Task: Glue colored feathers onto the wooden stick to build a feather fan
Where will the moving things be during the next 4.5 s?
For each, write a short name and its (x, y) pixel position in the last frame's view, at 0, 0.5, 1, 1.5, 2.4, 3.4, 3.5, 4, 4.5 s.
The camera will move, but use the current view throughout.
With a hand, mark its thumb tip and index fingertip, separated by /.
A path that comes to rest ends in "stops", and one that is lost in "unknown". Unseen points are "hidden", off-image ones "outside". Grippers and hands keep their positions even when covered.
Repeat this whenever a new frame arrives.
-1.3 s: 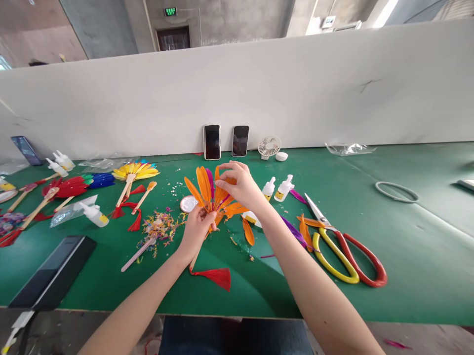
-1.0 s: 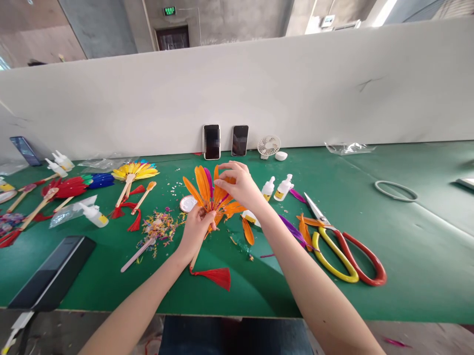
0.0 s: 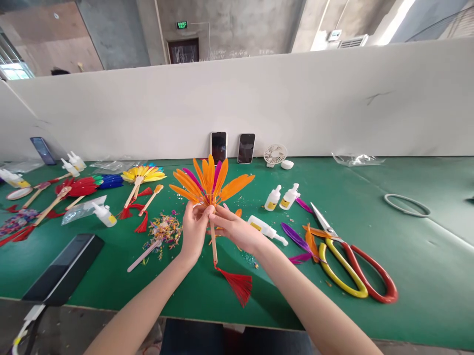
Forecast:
orange and purple feather fan with red tassel: (211, 199) (214, 200) (214, 201) (214, 201) (216, 204) (219, 206) stops
left hand: (212, 204)/(205, 203) (178, 177)/(170, 170) (197, 170)/(190, 177) (196, 169)/(194, 173) (199, 177)/(193, 184) (204, 182)/(199, 188) (204, 182)/(199, 188) (207, 182)/(202, 189) (206, 180)/(205, 181)
right hand: (206, 216)/(203, 212) (215, 214)/(215, 207) (214, 212)/(214, 210) (215, 212)/(214, 207) (215, 205)/(215, 212) (214, 206)/(210, 217) stops

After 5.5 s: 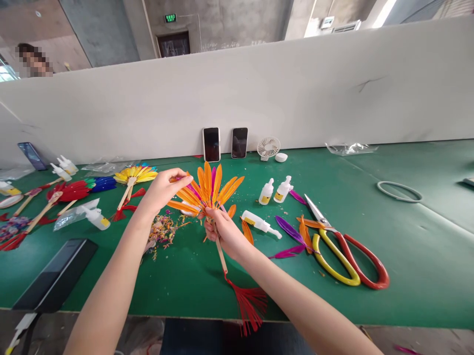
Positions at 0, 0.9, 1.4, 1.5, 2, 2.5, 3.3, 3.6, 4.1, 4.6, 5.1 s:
orange and purple feather fan with red tassel: (210, 205) (208, 206) (212, 202) (213, 202) (213, 203) (203, 195) (206, 198) (214, 201) (209, 199) (201, 193) (199, 188)
left hand: (195, 176)/(189, 183) (193, 173)/(188, 180) (147, 174)/(147, 177) (155, 185)/(153, 185) (167, 199)/(160, 197) (214, 210)/(210, 200) (215, 208)/(219, 200) (224, 215)/(228, 206) (219, 210)/(223, 200) (209, 200)/(213, 194) (206, 199)/(209, 201)
right hand: (204, 206)/(202, 217) (204, 209)/(201, 219) (208, 205)/(205, 214) (209, 205)/(205, 213) (210, 209)/(204, 209) (205, 212)/(206, 202) (218, 193)/(218, 197) (217, 191)/(221, 200) (215, 195)/(216, 200) (206, 202)/(203, 195) (204, 205)/(199, 200)

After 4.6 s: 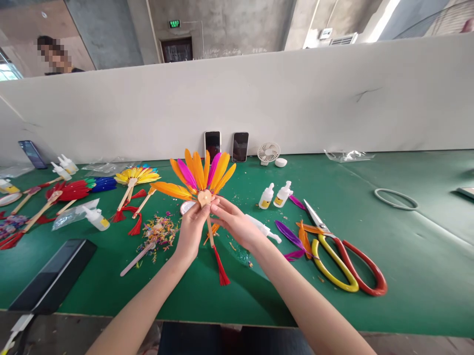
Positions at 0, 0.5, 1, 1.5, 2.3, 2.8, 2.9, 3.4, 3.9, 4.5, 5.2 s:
orange and purple feather fan with red tassel: (204, 195) (202, 191) (206, 193) (207, 192) (209, 191) (210, 191) (211, 190) (214, 189) stops
left hand: (212, 203)/(216, 197) (209, 201)/(211, 204) (190, 184)/(184, 188) (195, 182)/(188, 185) (204, 187)/(202, 191) (204, 187)/(205, 194) (203, 189)/(203, 194) (182, 183)/(184, 184) (191, 186)/(197, 178) (188, 190)/(196, 181) (189, 191)/(197, 183)

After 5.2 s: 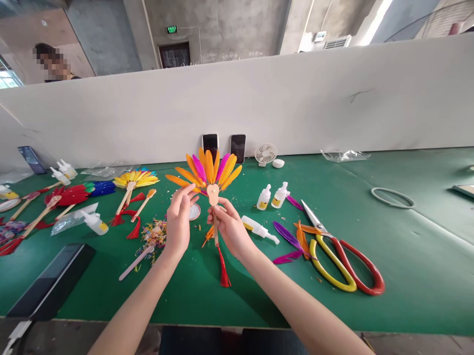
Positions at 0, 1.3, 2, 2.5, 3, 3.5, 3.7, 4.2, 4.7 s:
orange and purple feather fan with red tassel: (213, 191) (201, 193) (170, 183) (189, 190) stops
orange feather: (210, 234) (210, 234) (210, 234) (210, 234) (200, 236) (195, 237) (195, 236) (200, 231) (206, 227)
left hand: (186, 194)/(194, 186) (203, 202)/(206, 200) (172, 193)/(175, 200) (198, 202)/(200, 203) (199, 204)/(194, 208) stops
right hand: (213, 205)/(212, 200) (199, 216)/(197, 213) (234, 198)/(231, 199) (220, 228)/(207, 226) (211, 234)/(206, 233) (200, 234)/(198, 236) (203, 233)/(200, 233) (201, 233)/(199, 235) (213, 227)/(211, 227)

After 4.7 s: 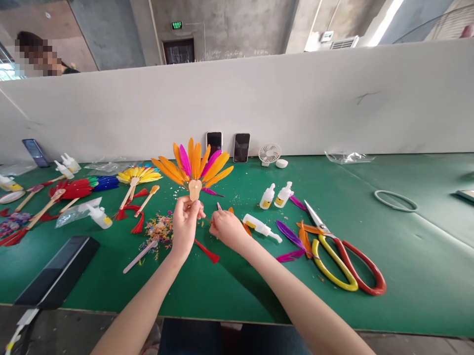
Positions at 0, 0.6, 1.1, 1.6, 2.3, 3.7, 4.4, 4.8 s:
orange and purple feather fan with red tassel: (195, 186) (193, 190) (197, 193) (200, 197) (193, 195) (192, 200) (196, 205) (196, 205)
orange feather: (211, 223) (230, 195) (243, 185) (241, 194) (234, 190) (217, 218) stops
white glue bottle with yellow label: (260, 227) (260, 227) (260, 227) (260, 227) (260, 227) (257, 193) (244, 199) (244, 200)
left hand: (202, 199)/(197, 202) (197, 195)/(203, 201) (201, 198)/(199, 203) (204, 207)/(204, 207) (203, 196)/(199, 206) (211, 205)/(203, 209) (214, 209)/(208, 212) (215, 208)/(207, 212)
right hand: (217, 224)/(214, 224) (232, 197)/(235, 198) (235, 187)/(237, 187) (230, 189)/(226, 194) (225, 193)/(226, 203) (256, 190)/(251, 193) (243, 196)/(243, 198) (243, 198)/(243, 200)

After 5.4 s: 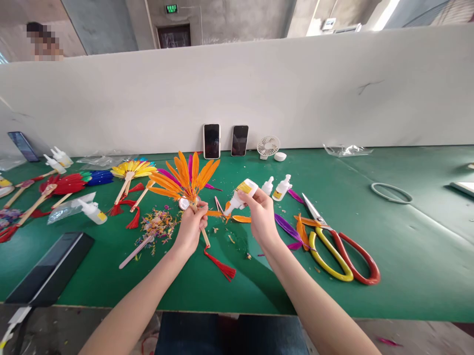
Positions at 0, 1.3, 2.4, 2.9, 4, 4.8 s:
right hand: (239, 191)/(240, 194) (245, 186)/(244, 193) (253, 180)/(247, 180) (243, 186)/(239, 187) (245, 189)/(241, 188) (244, 191)/(253, 196)

